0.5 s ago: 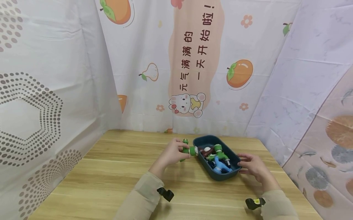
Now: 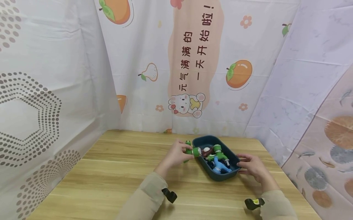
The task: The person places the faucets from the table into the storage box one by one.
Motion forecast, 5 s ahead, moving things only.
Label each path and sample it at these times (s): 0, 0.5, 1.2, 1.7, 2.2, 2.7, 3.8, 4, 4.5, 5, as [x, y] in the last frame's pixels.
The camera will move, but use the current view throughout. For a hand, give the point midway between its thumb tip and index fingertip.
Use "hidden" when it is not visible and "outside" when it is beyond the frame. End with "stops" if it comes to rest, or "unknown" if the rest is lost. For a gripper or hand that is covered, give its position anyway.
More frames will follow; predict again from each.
green plastic faucet: [191, 152] [195, 151] [198, 147] [201, 144] [206, 143] [209, 143] [210, 149] [210, 149] [209, 149] [207, 149]
left hand: [193, 155] [197, 154] [199, 150] [202, 147] [207, 146] [210, 146] [209, 145] [210, 145] [208, 143] [205, 140]

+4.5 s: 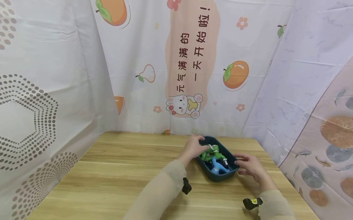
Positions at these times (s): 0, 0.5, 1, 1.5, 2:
left hand: [206, 144] [203, 141] [196, 140] [187, 140] [176, 141]
right hand: [235, 161] [235, 157] [237, 154] [236, 149] [232, 146]

